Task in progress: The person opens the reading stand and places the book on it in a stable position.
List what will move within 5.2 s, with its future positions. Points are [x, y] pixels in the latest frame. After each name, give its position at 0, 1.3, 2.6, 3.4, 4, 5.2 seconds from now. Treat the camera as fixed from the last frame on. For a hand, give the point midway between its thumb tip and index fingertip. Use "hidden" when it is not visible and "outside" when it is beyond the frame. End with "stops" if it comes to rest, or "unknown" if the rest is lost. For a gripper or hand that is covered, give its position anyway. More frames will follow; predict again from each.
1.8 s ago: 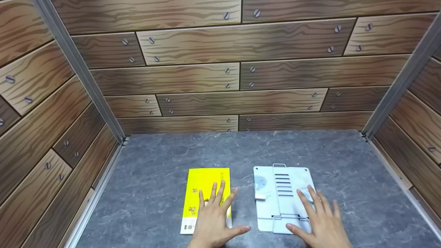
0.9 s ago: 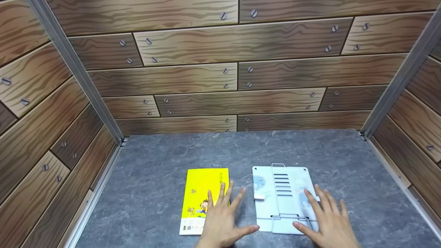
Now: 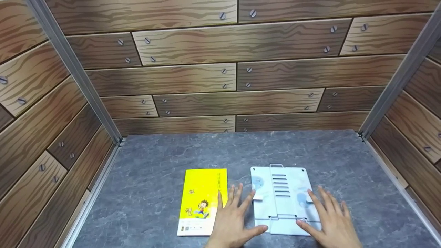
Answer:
left hand: [266, 206] [273, 211] [276, 217] [276, 217] [275, 222] [275, 223]
right hand: [306, 204] [316, 203] [312, 215] [311, 219] [311, 222] [310, 223]

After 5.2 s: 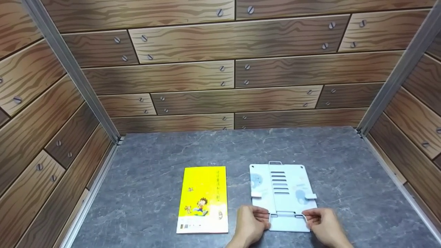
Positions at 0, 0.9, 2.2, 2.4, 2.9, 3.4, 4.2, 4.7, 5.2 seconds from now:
left hand: [273, 220] [273, 220] [273, 221] [273, 221] [274, 221] [273, 222] [275, 217] [273, 207] [268, 194]
right hand: [309, 220] [311, 220] [312, 221] [312, 221] [312, 221] [312, 221] [312, 215] [311, 209] [315, 199]

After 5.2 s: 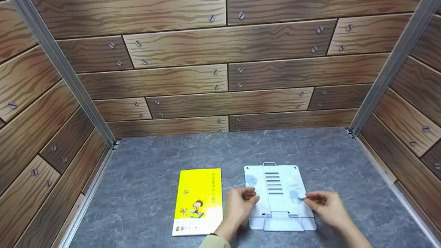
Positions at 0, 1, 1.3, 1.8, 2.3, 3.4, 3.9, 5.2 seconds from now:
left hand: [263, 194] [252, 182] [251, 183] [250, 181] [251, 183] stops
right hand: [308, 198] [314, 185] [314, 185] [310, 185] [308, 185] [309, 183] [310, 182] [314, 183]

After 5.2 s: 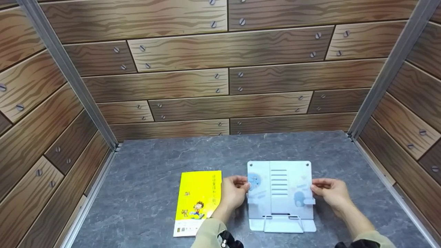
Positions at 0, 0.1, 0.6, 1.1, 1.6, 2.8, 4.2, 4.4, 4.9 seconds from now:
right hand: [314, 185] [314, 185] [315, 186] [317, 187] [317, 188] [319, 192] [319, 199] stops

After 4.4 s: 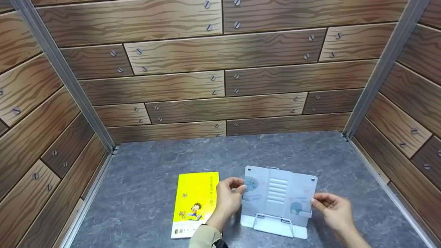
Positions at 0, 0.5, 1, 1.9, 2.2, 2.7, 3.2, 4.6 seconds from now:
left hand: [251, 185] [250, 184] [250, 183] [254, 176] [275, 174] [308, 184] [315, 184] [315, 190]
right hand: [315, 199] [315, 201] [315, 204] [315, 205] [315, 205] [314, 205] [316, 206] [314, 211]

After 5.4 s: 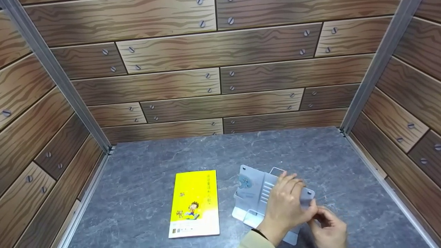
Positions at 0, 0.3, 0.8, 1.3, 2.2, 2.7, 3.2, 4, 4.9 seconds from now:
light blue folding reading stand: [271, 202] [271, 202] [269, 201] [267, 202] [266, 202] [263, 201] [265, 199] [261, 197] [259, 198]
left hand: [313, 193] [312, 194] [311, 196] [310, 199] [306, 199] [303, 203] [303, 206] [296, 206] [292, 207]
right hand: [311, 212] [310, 211] [306, 216] [304, 217] [303, 217] [298, 219] [296, 220] [289, 222] [295, 219]

